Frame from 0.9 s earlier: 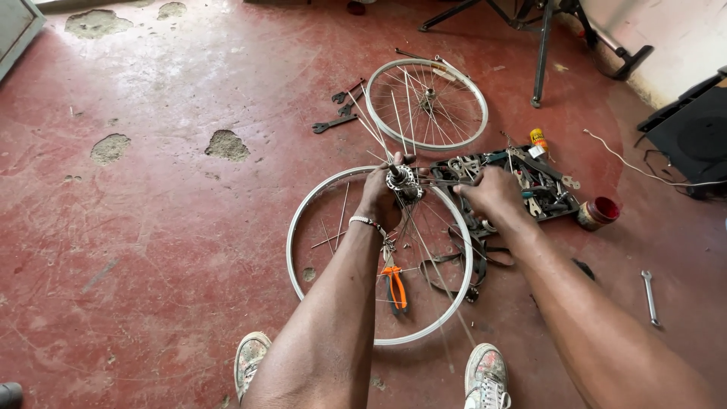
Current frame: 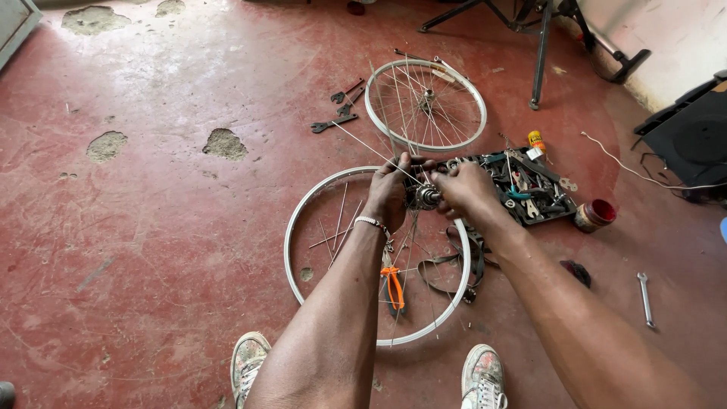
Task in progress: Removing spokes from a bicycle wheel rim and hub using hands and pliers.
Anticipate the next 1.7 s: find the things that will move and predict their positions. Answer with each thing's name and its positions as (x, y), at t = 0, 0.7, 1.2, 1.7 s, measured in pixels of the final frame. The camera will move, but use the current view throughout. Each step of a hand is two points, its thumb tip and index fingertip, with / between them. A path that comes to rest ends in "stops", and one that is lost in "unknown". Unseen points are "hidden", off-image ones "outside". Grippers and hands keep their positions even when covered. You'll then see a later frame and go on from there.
bicycle wheel hub with loose spokes: (423, 195) (417, 185) (424, 178) (411, 173)
left hand: (404, 149)/(418, 157) (402, 181)/(395, 167) (402, 146)/(385, 187) (354, 151)/(389, 174)
right hand: (432, 177)/(442, 187) (405, 200)/(407, 177) (409, 188)/(417, 172) (412, 187)/(415, 160)

